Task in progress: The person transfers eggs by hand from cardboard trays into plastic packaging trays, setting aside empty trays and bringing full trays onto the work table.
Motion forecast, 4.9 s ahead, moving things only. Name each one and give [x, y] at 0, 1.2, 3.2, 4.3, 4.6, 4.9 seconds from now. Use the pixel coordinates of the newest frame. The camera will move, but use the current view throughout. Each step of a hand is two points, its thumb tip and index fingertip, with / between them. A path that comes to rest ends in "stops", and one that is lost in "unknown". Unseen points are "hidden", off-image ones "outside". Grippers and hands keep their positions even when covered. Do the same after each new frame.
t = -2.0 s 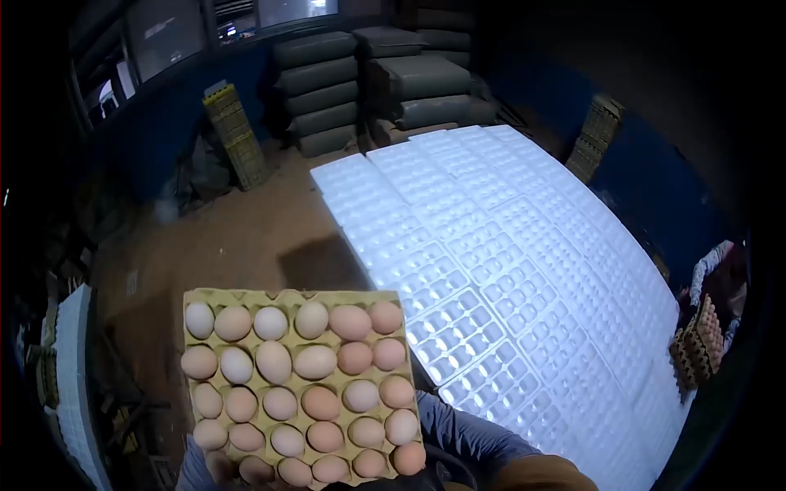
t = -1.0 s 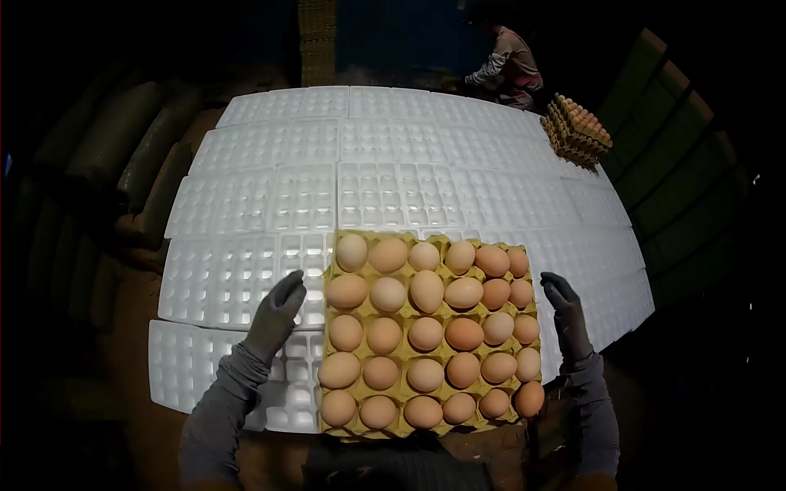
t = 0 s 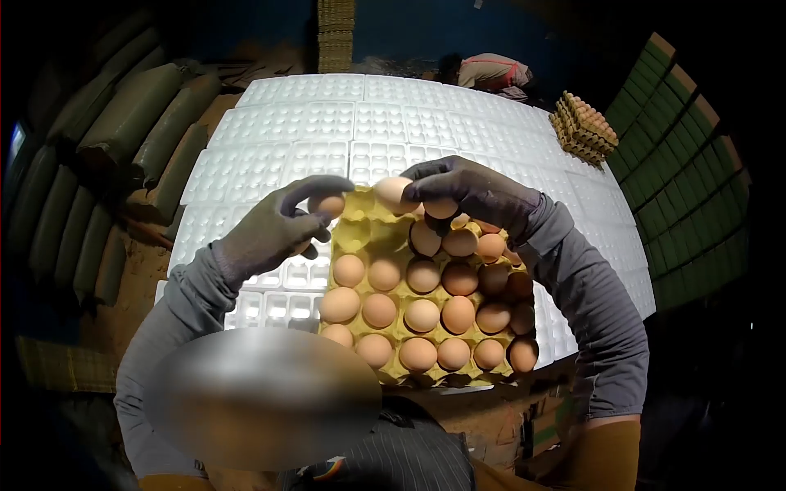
handful of eggs: [322, 211] [206, 310] [141, 323] stops
handful of eggs: [415, 198] hidden [173, 329] stops
handful of eggs: hidden hidden hidden [352, 289] [354, 291] [301, 282]
handful of eggs: hidden hidden hidden [381, 287] [423, 242] [385, 326]
left hand: [340, 231]/[347, 209] [193, 314]/[203, 294] [154, 301]/[168, 304] [340, 291]/[354, 251] [349, 300]/[363, 272] [327, 274]/[325, 261]
right hand: [408, 205]/[400, 203] [396, 262]/[390, 241] [242, 370]/[250, 364] [388, 301]/[392, 274] [408, 264]/[403, 239] [392, 349]/[403, 322]

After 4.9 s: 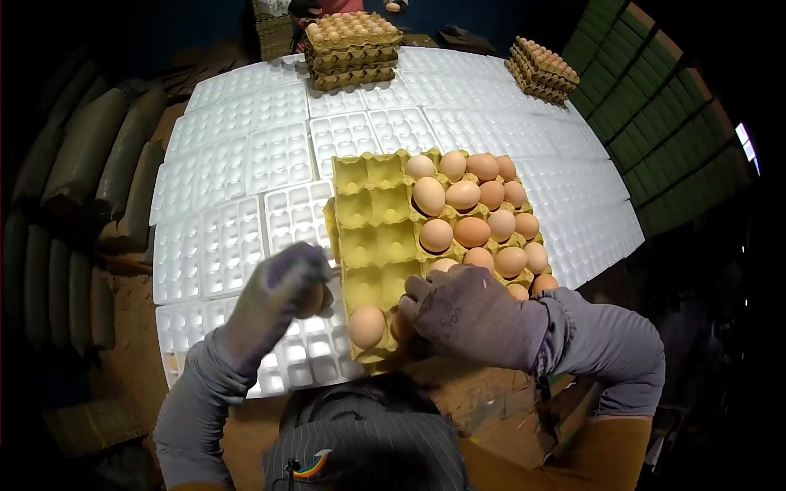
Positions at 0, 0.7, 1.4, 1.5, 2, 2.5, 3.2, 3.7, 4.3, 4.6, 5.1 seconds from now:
handful of eggs: [309, 298] [414, 152] [221, 220] [177, 279] [162, 336] [160, 317] hidden hidden hidden hidden [170, 323]
handful of eggs: [408, 317] [455, 154] [467, 319] [339, 359] [197, 324] hidden hidden hidden hidden hidden [192, 330]
handful of eggs: hidden hidden hidden hidden hidden hidden [425, 196] [444, 232] [435, 250] [388, 255] [202, 330]
handful of eggs: hidden hidden hidden hidden hidden hidden [457, 193] [491, 155] [476, 223] [545, 182] [268, 247]
left hand: [335, 283]/[328, 266] [428, 176]/[411, 148] [181, 197]/[240, 209] [146, 263]/[184, 268] [160, 341]/[155, 330] [168, 307]/[163, 287] [410, 197]/[409, 165] [455, 243]/[429, 212] [446, 301]/[432, 267] [390, 236]/[399, 235] [182, 315]/[210, 311]
right hand: [421, 339]/[425, 308] [472, 155]/[463, 138] [480, 303]/[420, 305] [296, 374]/[297, 349] [184, 345]/[175, 331] [180, 311]/[172, 293] [351, 417]/[329, 389] [484, 178]/[466, 157] [488, 229]/[485, 216] [538, 182]/[509, 160] [463, 261]/[469, 231]

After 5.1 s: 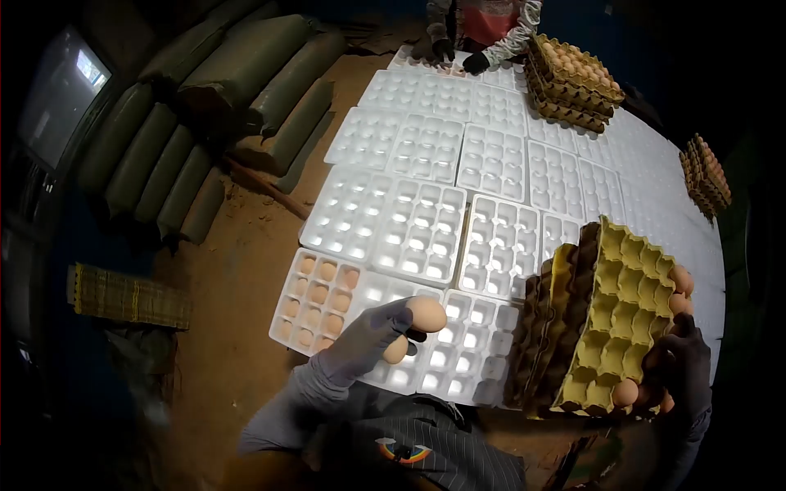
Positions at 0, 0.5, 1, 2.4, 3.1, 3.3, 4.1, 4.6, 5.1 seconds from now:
handful of eggs: [413, 327] [325, 234] [312, 225] hidden hidden hidden [325, 232] stops
handful of eggs: [535, 278] [360, 236] hidden hidden hidden hidden [357, 231] stops
handful of eggs: hidden hidden hidden hidden [646, 313] [626, 262] [342, 203] [344, 199] [346, 194]
handful of eggs: hidden hidden hidden [700, 283] [706, 324] [695, 330] [364, 190] [364, 187] [365, 183]
left hand: [409, 307]/[421, 305] [328, 243]/[326, 226] [326, 198]/[330, 182] [700, 287]/[685, 280] [685, 345]/[685, 319] [700, 258]/[683, 284] [333, 198]/[328, 181] [361, 168]/[364, 147] [348, 139]/[354, 146]
right hand: [658, 358]/[672, 337] [353, 250]/[355, 236] [333, 211]/[330, 195] [707, 277]/[706, 255] [693, 348]/[697, 323] [683, 352]/[691, 331] [366, 198]/[375, 192] [362, 167]/[366, 154] [370, 300]/[383, 280]

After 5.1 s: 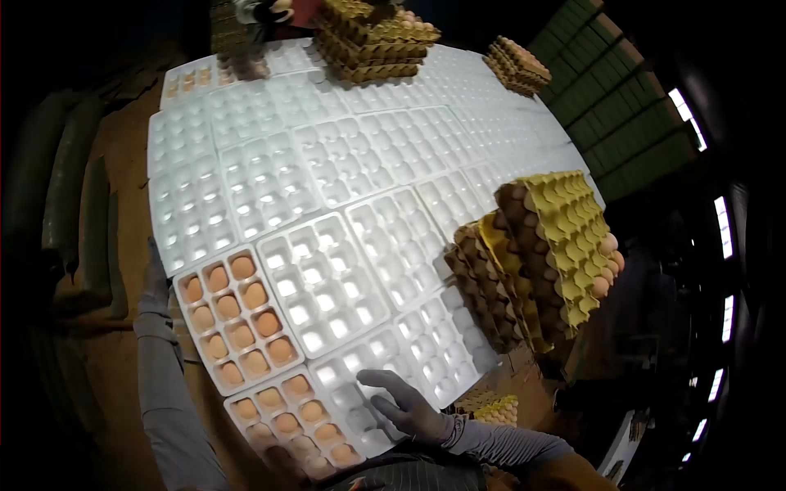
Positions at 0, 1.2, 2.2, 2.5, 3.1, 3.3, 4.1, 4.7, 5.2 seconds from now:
handful of eggs: hidden hidden [622, 268] [602, 282] [616, 271] [617, 319] [164, 256] hidden hidden
handful of eggs: hidden hidden [631, 227] [612, 258] [624, 258] [613, 257] [219, 226] hidden hidden
left hand: [164, 230]/[172, 231] [592, 270]/[590, 236] [633, 247]/[617, 244] [600, 296]/[602, 279] [618, 287]/[612, 273] [637, 320]/[599, 304] [167, 255]/[153, 240] [173, 185]/[173, 172] [225, 235]/[211, 217]
right hand: [372, 401]/[360, 374] [606, 352]/[603, 338] [635, 224]/[629, 211] [611, 270]/[611, 256] [622, 275]/[623, 259] [613, 274]/[615, 261] [215, 241]/[217, 228] [176, 228]/[186, 220] [220, 283]/[209, 246]

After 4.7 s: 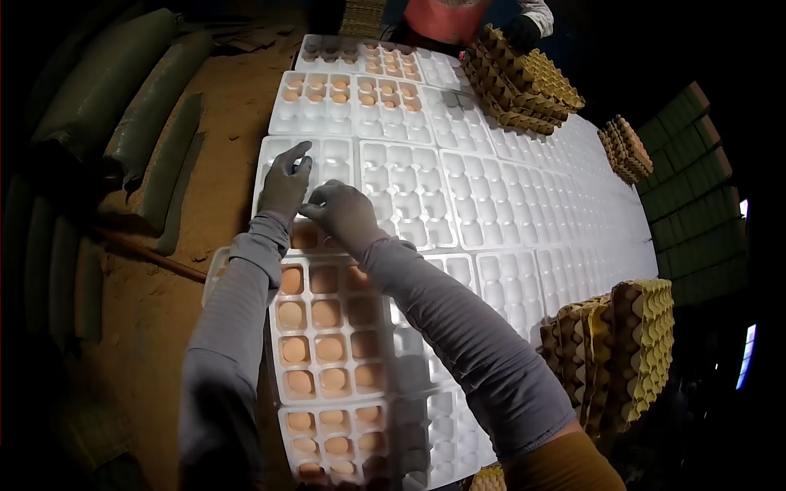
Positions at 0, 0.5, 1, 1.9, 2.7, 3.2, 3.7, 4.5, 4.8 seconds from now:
yellow cardboard egg tray: [655, 341] [655, 341] [655, 341] [672, 341] [639, 298] stops
handful of eggs: hidden hidden hidden hidden [630, 295] [648, 298] [646, 289] [666, 298] [544, 410]
handful of eggs: hidden hidden hidden hidden [655, 292] [657, 292] [651, 291] [658, 312] [671, 308]
left hand: [307, 161]/[309, 146] [366, 244]/[350, 217] outside/[617, 473] [421, 367]/[414, 339] [640, 309]/[641, 281] [657, 295]/[650, 283] [660, 285]/[649, 278] [682, 308]/[663, 293] [568, 409]/[545, 393]
right hand: [301, 212]/[313, 206] [348, 296]/[351, 252] [578, 490]/[604, 471] [654, 414]/[675, 394] [635, 321]/[641, 307] [660, 299]/[656, 283] [654, 298]/[651, 285] [660, 317]/[660, 302] [673, 318]/[669, 300]

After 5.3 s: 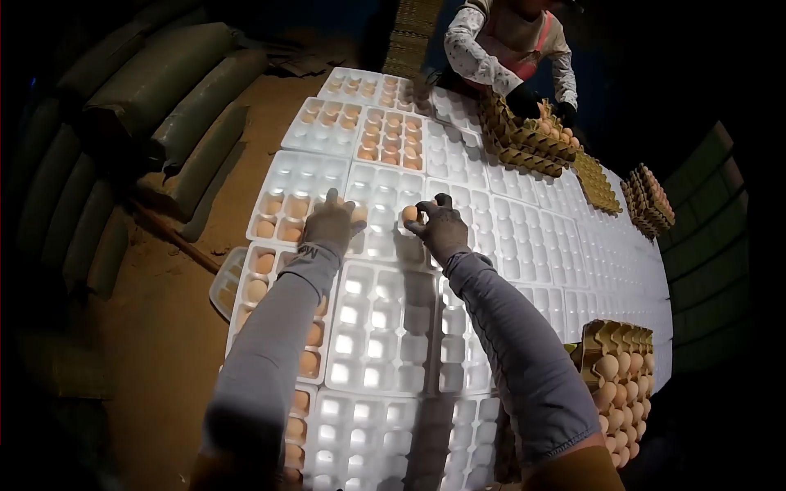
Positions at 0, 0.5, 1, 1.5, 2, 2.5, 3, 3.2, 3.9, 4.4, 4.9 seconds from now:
handful of eggs: [355, 215] [364, 224] hidden hidden hidden hidden hidden [364, 236] [364, 236] [364, 236] hidden
handful of eggs: [411, 215] [407, 224] [402, 234] [402, 234] [402, 234] [402, 234] [402, 234] [402, 234] [402, 234] [402, 234] hidden
handful of eggs: hidden hidden [612, 365] [607, 365] [590, 389] [588, 399] [586, 409] [521, 469] [351, 266] [367, 289] [367, 289]
handful of eggs: hidden hidden [631, 362] [639, 369] hidden hidden hidden [611, 402] [411, 261] [411, 307] [411, 307]
left hand: [361, 223]/[351, 203] [378, 224]/[372, 199] [404, 239]/[398, 212] [620, 368]/[624, 340] [626, 370]/[615, 361] [621, 429]/[627, 401] [596, 437]/[606, 412] [546, 485]/[540, 459] [373, 295]/[365, 269] [404, 302]/[400, 274] [641, 378]/[648, 354]
right hand: [409, 223]/[419, 209] [397, 218]/[399, 213] [402, 408]/[403, 379] [644, 391]/[650, 373] [638, 388]/[633, 369] [607, 391]/[606, 370] [619, 412]/[612, 398] [620, 425]/[625, 406] [406, 280]/[403, 268] [436, 327]/[450, 299] outside

